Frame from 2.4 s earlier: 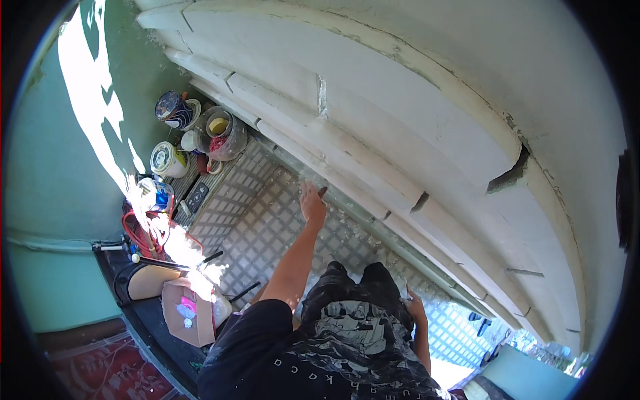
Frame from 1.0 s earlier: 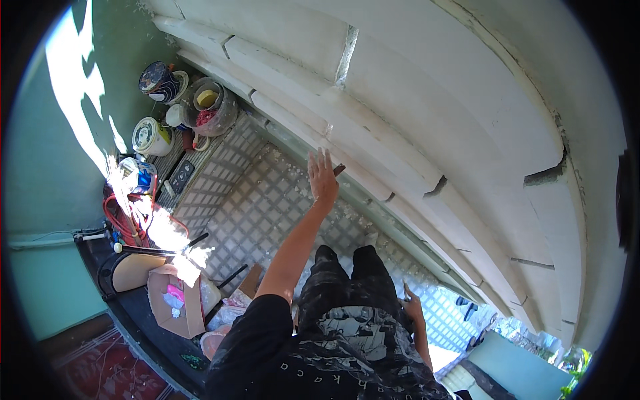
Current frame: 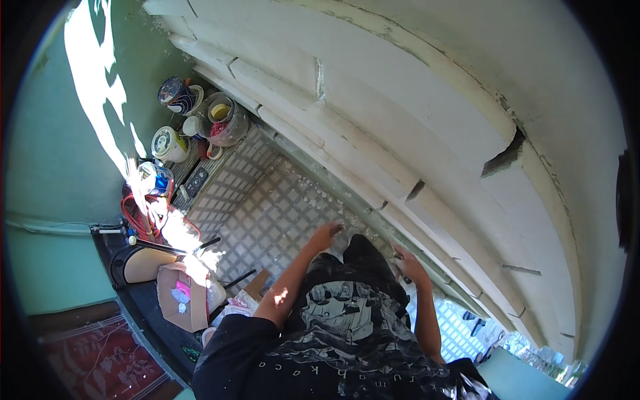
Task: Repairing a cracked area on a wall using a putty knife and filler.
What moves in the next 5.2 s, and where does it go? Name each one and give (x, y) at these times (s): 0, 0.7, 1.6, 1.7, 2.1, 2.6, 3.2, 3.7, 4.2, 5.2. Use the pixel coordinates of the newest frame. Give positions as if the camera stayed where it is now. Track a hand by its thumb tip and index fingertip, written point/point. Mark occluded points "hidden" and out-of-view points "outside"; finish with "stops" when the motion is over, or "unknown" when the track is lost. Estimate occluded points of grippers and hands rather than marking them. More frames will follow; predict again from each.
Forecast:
putty knife with brown handle: (335, 229) (291, 245) (298, 235) (298, 236) (292, 232) (305, 241) (292, 244) (336, 196) (391, 247) (301, 246)
filler-coated putty knife with black handle: (396, 254) (369, 199) (368, 197) (366, 198) (362, 193) (363, 198) (357, 187) (376, 229) (414, 270) (399, 230)
left hand: (336, 239)/(344, 227) (298, 253)/(296, 237) (306, 243)/(304, 227) (306, 245)/(304, 228) (302, 239)/(300, 224) (311, 249)/(312, 232) (302, 252)/(298, 237) (338, 193)/(334, 174) (382, 239)/(390, 233) (305, 247)/(308, 242)
right hand: (394, 262)/(395, 245) (369, 218)/(367, 199) (369, 217)/(364, 193) (367, 217)/(362, 193) (363, 207)/(359, 184) (366, 221)/(367, 200) (359, 209)/(356, 186) (378, 238)/(376, 230) (408, 281)/(414, 268) (394, 247)/(395, 241)

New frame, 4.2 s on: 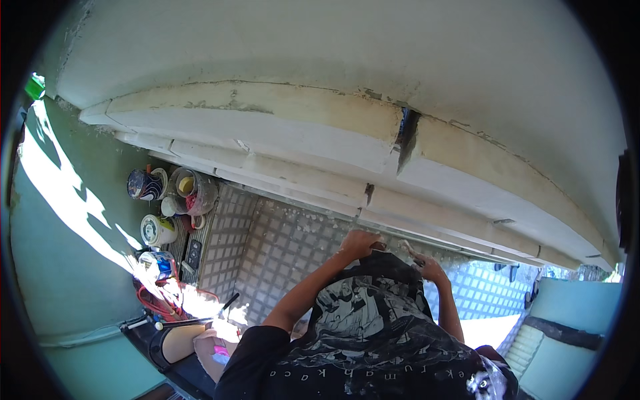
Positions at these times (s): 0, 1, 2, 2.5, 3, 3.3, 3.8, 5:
putty knife with brown handle: (378, 245) (302, 280) (291, 293) (286, 293) (264, 287) (248, 273) (269, 248) (301, 259)
filler-coated putty knife with black handle: (412, 254) (378, 226) (330, 210) (321, 208) (300, 200) (304, 194) (314, 235) (357, 214)
left hand: (366, 243)/(371, 233) (306, 280)/(306, 274) (298, 290)/(291, 285) (289, 286)/(282, 284) (270, 284)/(262, 278) (255, 274)/(248, 266) (275, 253)/(265, 241) (310, 266)/(287, 254)
right hand: (411, 266)/(411, 252) (382, 244)/(381, 237) (342, 227)/(331, 208) (333, 223)/(321, 209) (310, 220)/(302, 207) (311, 214)/(303, 203) (322, 241)/(310, 226) (369, 229)/(364, 212)

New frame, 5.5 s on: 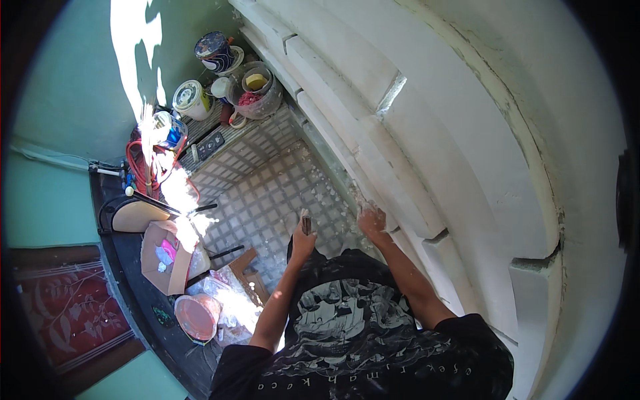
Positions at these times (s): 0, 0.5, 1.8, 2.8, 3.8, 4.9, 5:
putty knife with brown handle: (307, 224) (284, 217) (276, 228) (285, 235) (295, 234) (299, 219) (307, 218)
filler-coated putty knife with black handle: (359, 198) (348, 191) (345, 194) (339, 204) (354, 212) (366, 232) (370, 235)
left hand: (311, 234)/(301, 214) (292, 228)/(284, 210) (283, 240)/(281, 217) (291, 245)/(290, 224) (300, 246)/(298, 224) (301, 226)/(295, 207) (308, 224)/(305, 205)
right hand: (358, 214)/(359, 209) (344, 207)/(348, 196) (342, 203)/(341, 188) (338, 209)/(337, 200) (352, 214)/(351, 207) (356, 233)/(352, 225) (360, 235)/(355, 228)

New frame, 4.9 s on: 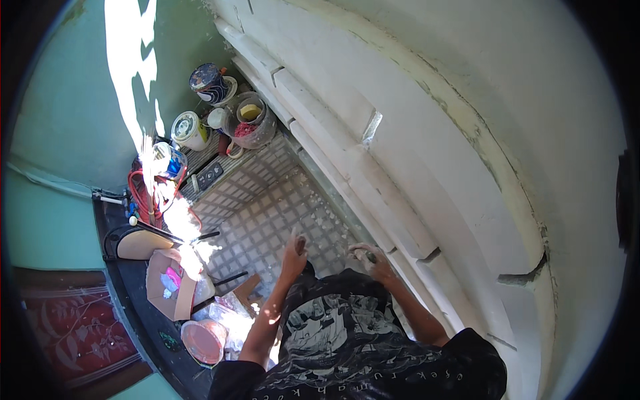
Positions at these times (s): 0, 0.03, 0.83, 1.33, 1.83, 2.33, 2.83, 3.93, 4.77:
putty knife with brown handle: (300, 244) (308, 243) (327, 226) (280, 264) (258, 238) (327, 191) (344, 204) (378, 266) (327, 264)
filler-coated putty knife with black handle: (365, 255) (369, 257) (396, 271) (354, 211) (325, 233) (363, 285) (382, 302) (389, 273) (349, 201)
left hand: (302, 250)/(296, 232) (310, 248)/(305, 230) (324, 236)/(319, 220) (293, 268)/(286, 255) (269, 243)/(271, 232) (322, 191)/(323, 167) (336, 202)/(346, 189) (367, 265)/(379, 259) (325, 275)/(335, 256)
right hand: (355, 256)/(351, 249) (360, 258)/(355, 251) (395, 276)/(391, 263) (363, 237)/(360, 219) (340, 244)/(330, 226) (359, 298)/(362, 281) (373, 310)/(378, 293) (385, 279)/(388, 267) (352, 215)/(352, 206)

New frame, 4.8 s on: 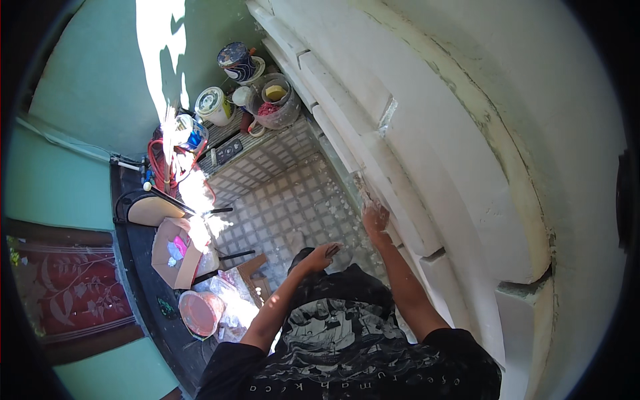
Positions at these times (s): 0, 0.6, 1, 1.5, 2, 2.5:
putty knife with brown handle: (331, 251) (308, 243) (258, 230) (319, 154) (319, 143) (325, 119)
filler-coated putty knife with black handle: (362, 190) (342, 147) (281, 177) (364, 290) (322, 329) (297, 355)
left hand: (328, 261)/(340, 243) (311, 253)/(312, 235) (267, 230)/(264, 223) (316, 152)/(326, 135) (317, 140)/(329, 127) (307, 122)/(314, 110)
right hand: (363, 204)/(364, 196) (339, 159)/(341, 156) (288, 182)/(285, 173) (356, 291)/(364, 285) (317, 327)/(326, 325) (285, 352)/(292, 349)

